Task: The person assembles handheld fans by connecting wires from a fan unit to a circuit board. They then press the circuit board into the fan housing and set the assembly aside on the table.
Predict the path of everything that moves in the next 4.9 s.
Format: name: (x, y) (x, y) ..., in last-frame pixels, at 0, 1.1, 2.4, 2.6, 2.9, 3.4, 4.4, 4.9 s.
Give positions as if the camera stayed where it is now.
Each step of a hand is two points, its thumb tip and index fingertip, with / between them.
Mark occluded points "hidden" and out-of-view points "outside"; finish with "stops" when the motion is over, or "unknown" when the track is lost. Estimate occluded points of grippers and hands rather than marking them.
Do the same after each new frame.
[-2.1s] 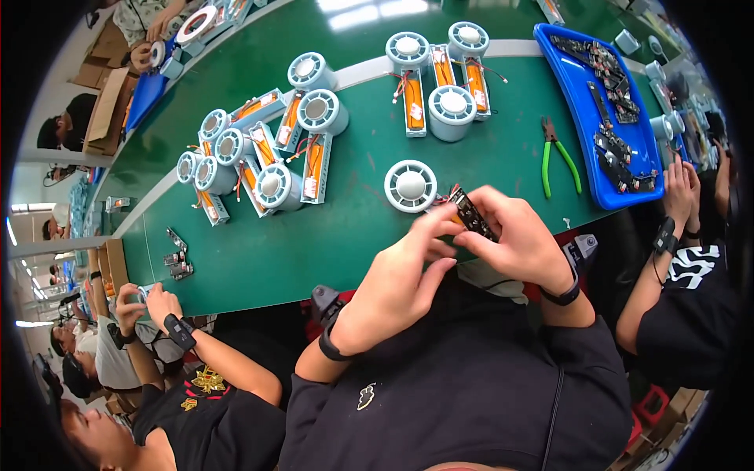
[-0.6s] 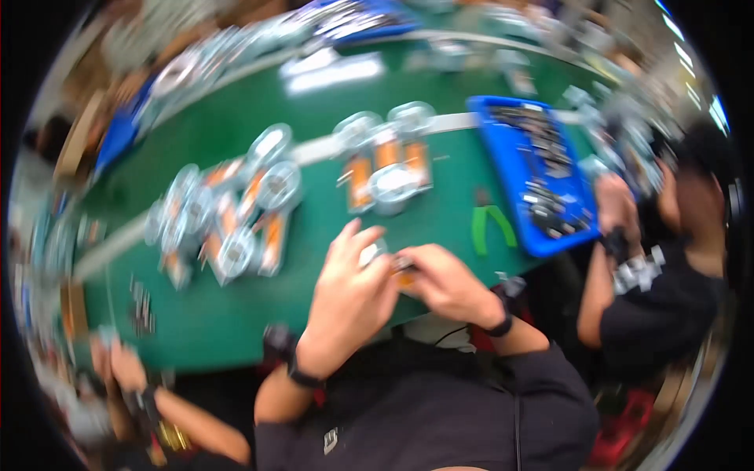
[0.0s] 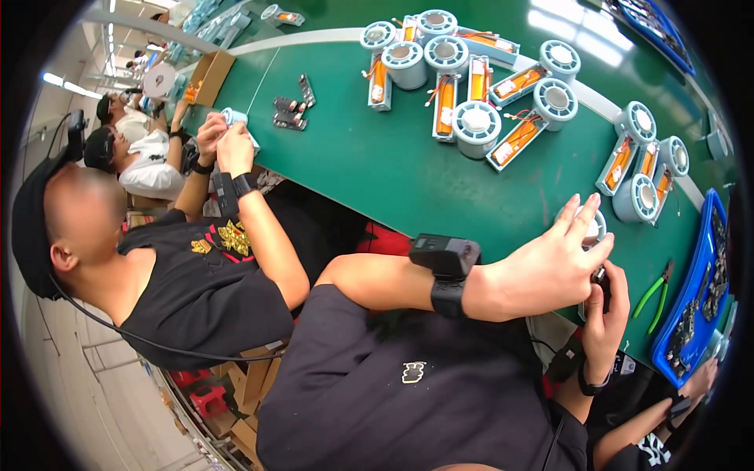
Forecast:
light blue handheld fan: (591, 253) (608, 242) outside stops
black circuit board: (598, 277) (610, 270) outside stops
light blue handheld fan: (477, 112) (477, 112) (477, 112) (477, 112) (481, 115) (477, 172) (489, 128) (489, 128)
light blue handheld fan: (283, 15) (283, 15) (283, 15) (283, 15) (283, 15) (283, 15) outside (531, 156)
left hand: (578, 273)/(580, 253) (570, 269)/(571, 262) (417, 63)/(397, 45) (486, 153)/(450, 110) (500, 151)/(467, 110) (482, 216)/(471, 166) outside (491, 230)/(528, 233)
right hand: (593, 286)/(598, 263) (586, 299)/(593, 274) (613, 288)/(609, 275) (613, 284)/(608, 272) (613, 291)/(610, 278) (617, 289)/(613, 275) (561, 227)/(556, 206) (491, 61)/(491, 54)

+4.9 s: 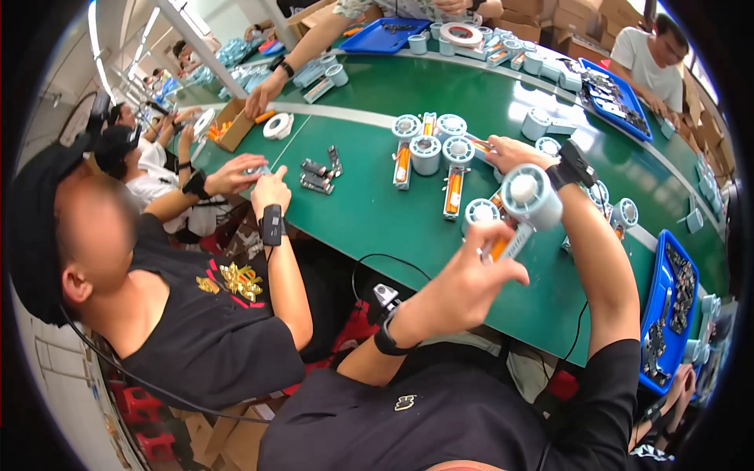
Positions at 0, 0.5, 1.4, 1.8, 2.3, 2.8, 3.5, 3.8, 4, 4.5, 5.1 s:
light blue handheld fan: (523, 214) (541, 290) (551, 292) (550, 290) (550, 290) (550, 290) (550, 290) (544, 289) (543, 292) (609, 303) (618, 290)
light blue handheld fan: (282, 171) (282, 171) (282, 171) (282, 171) (282, 171) (282, 171) (282, 171) (351, 222) (371, 259) (521, 288) (545, 280)
black circuit board: hidden hidden hidden (409, 209) (409, 209) (409, 209) (409, 209) (416, 228) (448, 265) (512, 298) (555, 305)
black circuit board: hidden hidden hidden hidden (568, 322) (585, 308) (595, 304) (620, 306) stops
left hand: (491, 273)/(518, 270) (501, 332)/(524, 332) (516, 323)/(528, 306) (510, 302)/(519, 291) (442, 245)/(433, 227) (376, 207)/(357, 195) (357, 218)/(351, 197) (346, 227)/(369, 204) (363, 256)/(389, 239) (494, 293)/(510, 281) (534, 298)/(542, 288)
right hand: (486, 157)/(487, 151) (555, 145)/(549, 137) (675, 272)/(679, 254) (682, 283)/(683, 266) (575, 325)/(575, 321) (589, 317)/(589, 307) (601, 317)/(603, 306) (514, 342)/(517, 318) (516, 337)/(520, 323) (586, 343)/(587, 329) (551, 321)/(559, 301)

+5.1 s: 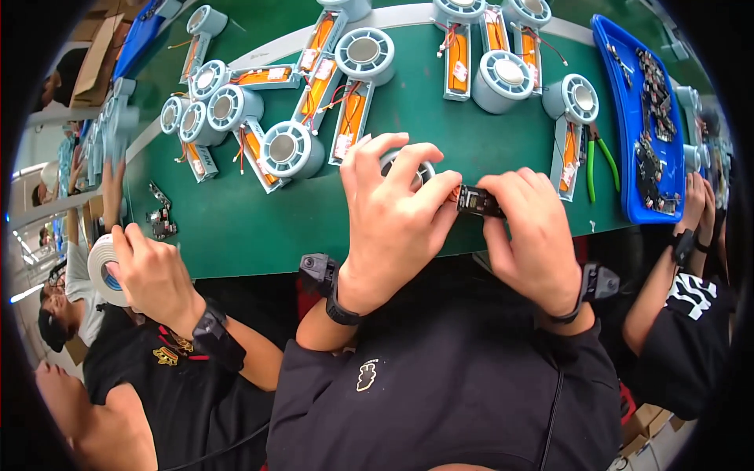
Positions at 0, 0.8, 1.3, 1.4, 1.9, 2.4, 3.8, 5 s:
light blue handheld fan: (438, 186) (442, 196) (440, 189) (439, 189) (443, 193) (441, 184) (434, 184) outside
black circuit board: (479, 201) (472, 210) (473, 173) (472, 174) (468, 196) (462, 178) (475, 192) outside
left hand: (444, 200)/(447, 183) (433, 196)/(440, 193) (444, 203)/(445, 196) (448, 199)/(448, 192) (436, 198)/(447, 190) (440, 190)/(442, 186) (420, 206)/(432, 202) outside
right hand: (487, 218)/(484, 189) (480, 226)/(495, 211) (484, 191)/(489, 180) (478, 191)/(481, 176) (495, 220)/(496, 207) (472, 193)/(471, 177) (464, 205)/(465, 177) (510, 224)/(502, 184)

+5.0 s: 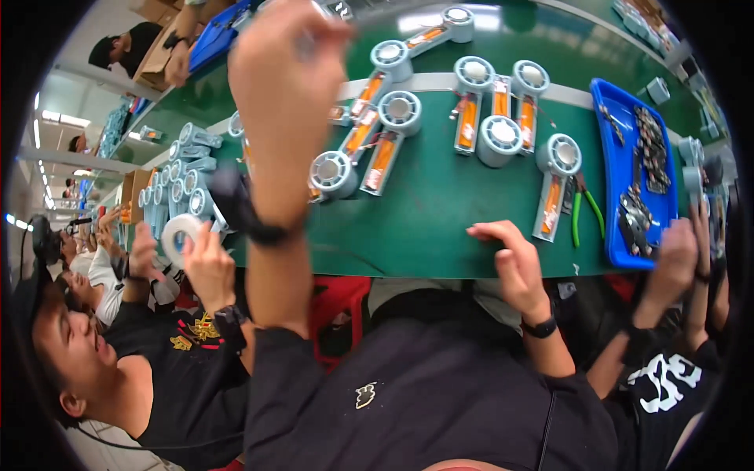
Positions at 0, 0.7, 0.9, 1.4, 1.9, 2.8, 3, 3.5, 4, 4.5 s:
light blue handheld fan: (555, 180) (555, 177) (564, 149) (541, 139) stops
light blue handheld fan: (313, 29) (385, 34) (385, 34) (385, 34) (385, 34) hidden hidden hidden hidden hidden
black circuit board: (338, 9) (402, 21) (402, 21) (402, 21) hidden hidden hidden hidden hidden hidden
light blue handheld fan: (441, 31) (456, 39) (452, 23) (438, 199) (470, 207) stops
black circuit board: (611, 124) (611, 124) (611, 124) (594, 113) (610, 120) (429, 278) (408, 254) (458, 223) stops
left hand: (338, 35)/(342, 27) (454, 58)/(432, 48) (454, 42)/(429, 38) (436, 240)/(404, 241) (416, 395)/(427, 357) (414, 283)/(416, 268) (413, 261)/(417, 238) (458, 238)/(461, 207) (463, 240)/(466, 208) (464, 245)/(466, 211)
right hand: (494, 253)/(491, 223) (511, 221)/(546, 186) (515, 201)/(549, 163) (583, 142)/(595, 115) (598, 118)/(603, 109) (470, 285)/(469, 260) (456, 250)/(447, 235) (471, 226)/(470, 217) stops

